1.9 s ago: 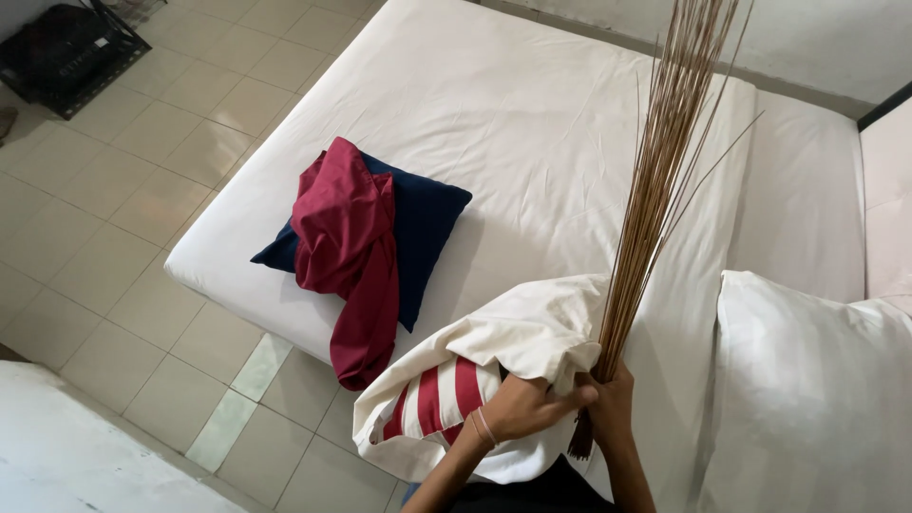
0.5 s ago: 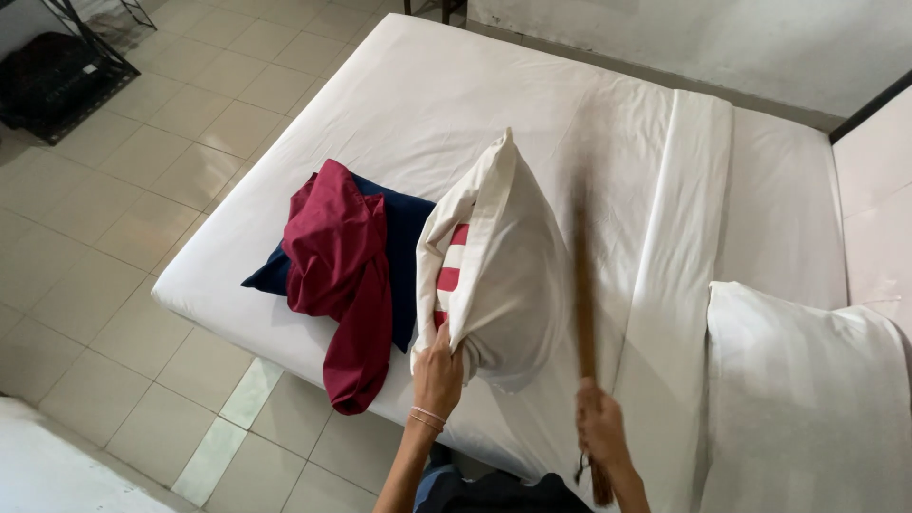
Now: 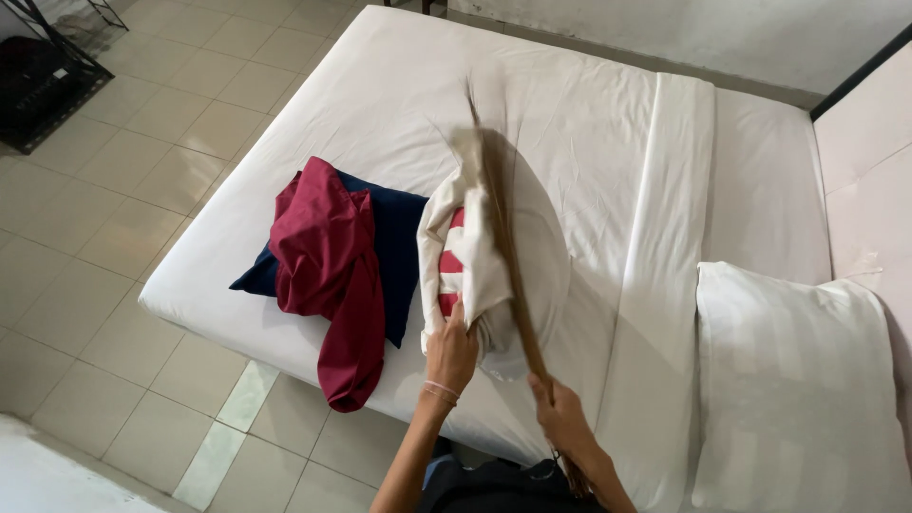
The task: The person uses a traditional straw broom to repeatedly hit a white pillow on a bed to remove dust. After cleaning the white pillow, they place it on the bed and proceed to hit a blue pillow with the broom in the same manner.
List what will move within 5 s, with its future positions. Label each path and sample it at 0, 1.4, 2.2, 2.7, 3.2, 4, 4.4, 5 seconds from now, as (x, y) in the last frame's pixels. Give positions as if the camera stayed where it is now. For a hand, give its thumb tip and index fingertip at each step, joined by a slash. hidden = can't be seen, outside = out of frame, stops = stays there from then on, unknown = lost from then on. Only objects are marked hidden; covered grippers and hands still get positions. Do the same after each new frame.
straw broom: (519, 299) (475, 334) (449, 358) (565, 296) (600, 349) (637, 354) (551, 265) (420, 216)
white pillow with striped inner: (492, 264) (439, 311) (453, 323) (447, 338) (452, 343) (454, 338) (460, 342) (430, 314)
left hand: (472, 320)/(461, 297) (388, 359)/(399, 389) (449, 375)/(449, 415) (449, 380)/(432, 428) (456, 396)/(447, 440) (435, 368)/(421, 412) (516, 353)/(479, 395) (366, 311)/(373, 320)
right hand: (529, 376)/(534, 402) (539, 416)/(549, 424) (520, 435)/(526, 419) (575, 390)/(572, 411) (600, 395)/(605, 427) (631, 420)/(642, 458) (534, 403)/(567, 375) (491, 301)/(485, 283)

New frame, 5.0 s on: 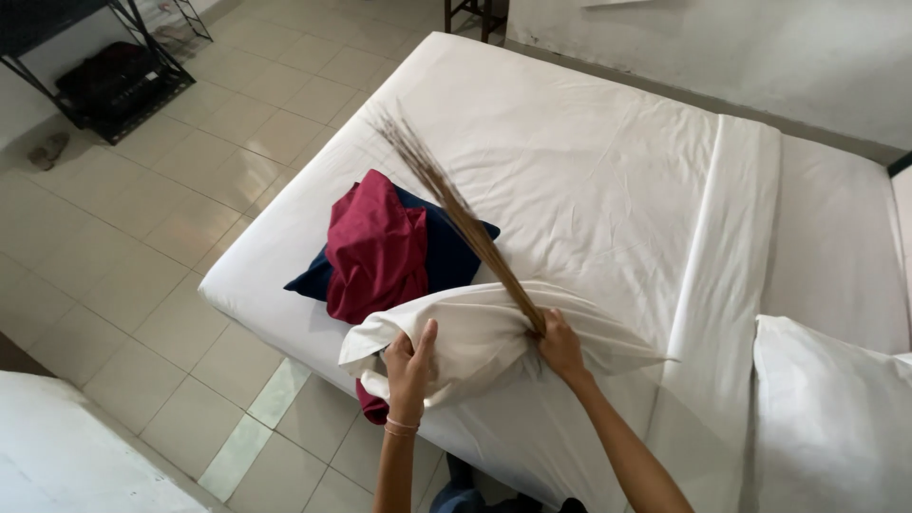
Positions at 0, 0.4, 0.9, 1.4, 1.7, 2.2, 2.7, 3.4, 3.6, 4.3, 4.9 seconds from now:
straw broom: (480, 239) (495, 175) (593, 244) (505, 289) (614, 313) (597, 304) (559, 317) (689, 284) (543, 298) (632, 312) (626, 322)
white pillow with striped inner: (484, 339) (474, 276) (459, 258) (461, 257) (468, 258) (469, 259) (471, 260) (473, 267) (470, 270) (467, 261) (466, 258)
left hand: (429, 329)/(433, 340) (480, 330)/(431, 291) (411, 273)/(409, 267) (415, 257)/(414, 275) (400, 275)/(406, 292) (401, 296)/(404, 304) (399, 300)/(403, 313) (402, 300)/(404, 314) (399, 301)/(400, 311) (420, 331)/(396, 298) (430, 356)/(411, 363)
right hand: (543, 333)/(538, 314) (516, 257)/(526, 249) (575, 314)/(571, 335) (560, 387)/(569, 390) (627, 371)/(616, 402) (611, 366)/(601, 393) (608, 385)/(611, 404) (661, 329)/(643, 354) (594, 360)/(606, 365) (623, 347)/(616, 376) (623, 340)/(613, 372)

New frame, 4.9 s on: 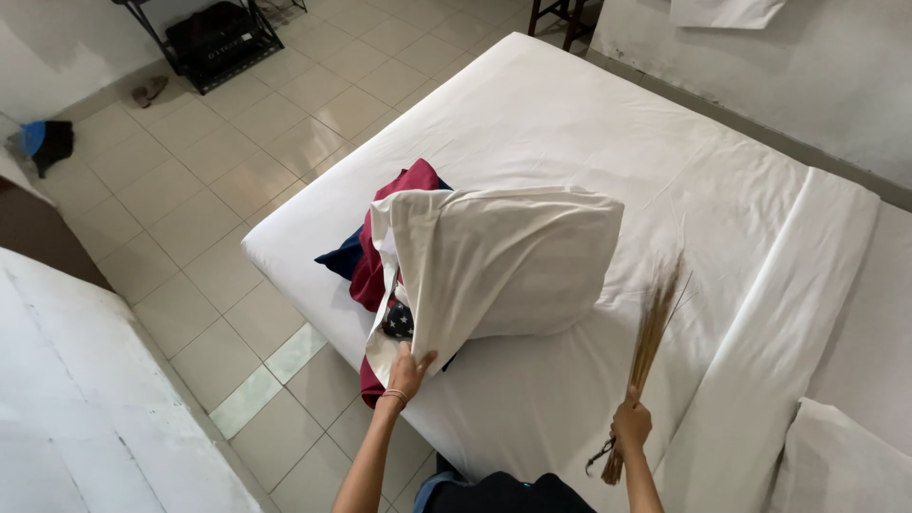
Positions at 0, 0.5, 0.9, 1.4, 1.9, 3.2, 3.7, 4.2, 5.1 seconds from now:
straw broom: (643, 363) (644, 368) (532, 338) (530, 339) (555, 338) (531, 208) (609, 282) (576, 322) (554, 308)
white pillow with striped inner: (492, 264) (488, 254) (487, 257) (487, 268) (487, 265) (478, 276) (485, 277) (479, 275) (470, 368)
left hand: (436, 352)/(416, 355) (432, 313)/(439, 331) (455, 305)/(451, 337) (446, 307)/(443, 334) (439, 310)/(439, 339) (431, 369)/(430, 396) (443, 366)/(453, 387) (447, 400)/(436, 399) (498, 372)/(469, 404)
right hand: (636, 381)/(618, 411) (641, 398)/(625, 429) (575, 427)/(581, 435) (581, 413)/(593, 415) (587, 419)/(593, 438) (562, 305)/(565, 308) (605, 340)/(598, 364) (591, 389)/(589, 413) (557, 413)/(574, 393)

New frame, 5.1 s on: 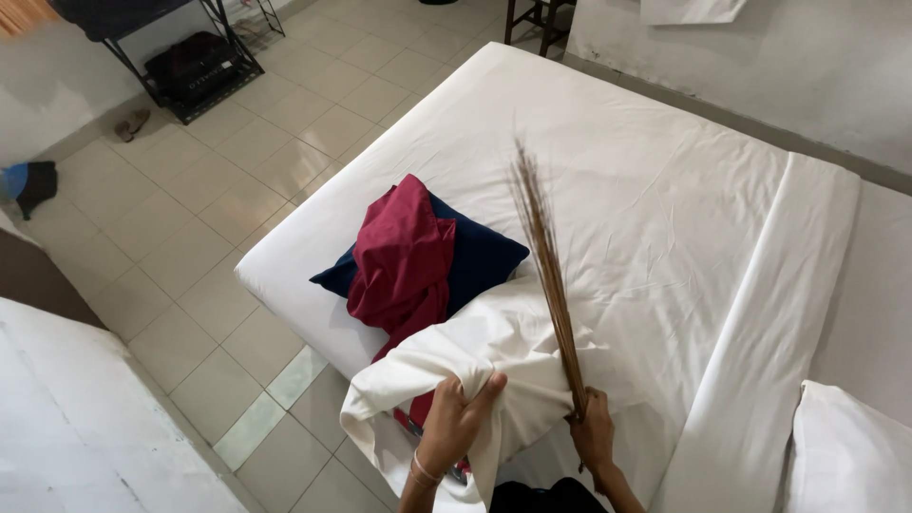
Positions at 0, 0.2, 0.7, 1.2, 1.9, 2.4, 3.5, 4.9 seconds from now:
straw broom: (557, 306) (549, 291) (612, 221) (523, 201) (483, 312) (613, 269) (702, 297) (533, 253)
white pillow with striped inner: (477, 373) (476, 365) (495, 358) (481, 332) (467, 314) (472, 319) (488, 296) (458, 279)
left hand: (505, 376)/(477, 411) (495, 363)/(477, 403) (394, 311)/(407, 331) (421, 391)/(372, 367) (346, 332)/(340, 341) (347, 352)/(353, 349) (423, 215)/(421, 215) (361, 319)/(348, 327)
right hand: (567, 412)/(583, 391) (587, 400)/(581, 398) (603, 350)/(603, 356) (536, 283)/(534, 284) (541, 355)/(553, 358) (616, 345)/(615, 367) (656, 397)/(661, 433) (540, 363)/(542, 360)

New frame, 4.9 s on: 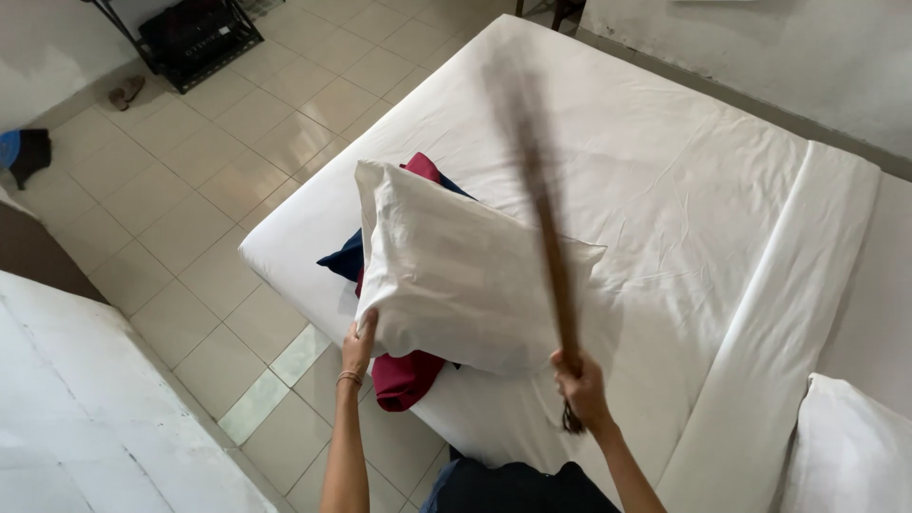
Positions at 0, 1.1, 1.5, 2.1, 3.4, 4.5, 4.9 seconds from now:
straw broom: (550, 249) (584, 274) (712, 380) (752, 407) (739, 335) (492, 336) (535, 290)
white pillow with striped inner: (470, 274) (490, 274) (547, 298) (551, 291) (466, 240) stops
left hand: (370, 313)/(356, 319) (510, 287)/(526, 279) (480, 280)/(504, 273) (428, 268)/(453, 257) (360, 266)/(387, 267) (403, 319)/(412, 336) (396, 327)/(404, 320)
right hand: (554, 363)/(556, 360) (607, 422)/(608, 414) (698, 437)/(682, 469) (723, 440)/(699, 463) (714, 389)/(684, 406) (572, 412)/(562, 396) (591, 401)/(598, 414)

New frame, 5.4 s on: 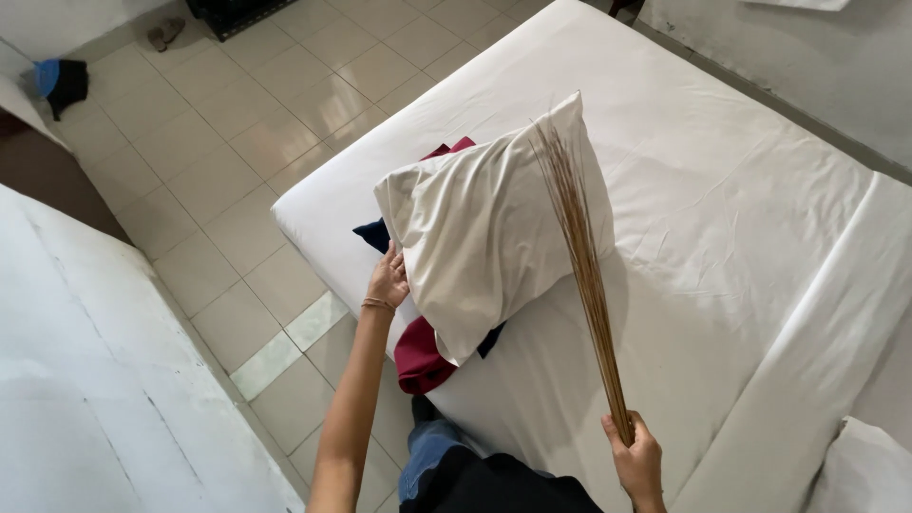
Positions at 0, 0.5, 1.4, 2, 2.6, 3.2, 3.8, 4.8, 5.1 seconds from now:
straw broom: (591, 296) (564, 268) (452, 240) (641, 251) (673, 289) (670, 381) outside stops
white pillow with striped inner: (496, 225) (487, 214) (485, 204) (490, 205) (503, 224) (523, 236) (559, 315) (574, 381) (596, 368)
left hand: (393, 240)/(412, 245) (373, 154)/(355, 183) (392, 199)/(400, 218) (373, 272)/(366, 297) (388, 296)/(379, 330) (416, 327)/(407, 362) (489, 468)/(456, 470) (430, 368)/(444, 327) (489, 270)/(492, 276)
right hand: (606, 416)/(608, 425) (548, 365)/(550, 380) (509, 356)/(520, 352) (652, 332)/(653, 349) (662, 345)/(647, 371) (647, 410)/(630, 431) (648, 352)/(621, 334) (523, 488)/(555, 491) (618, 475)/(634, 480)

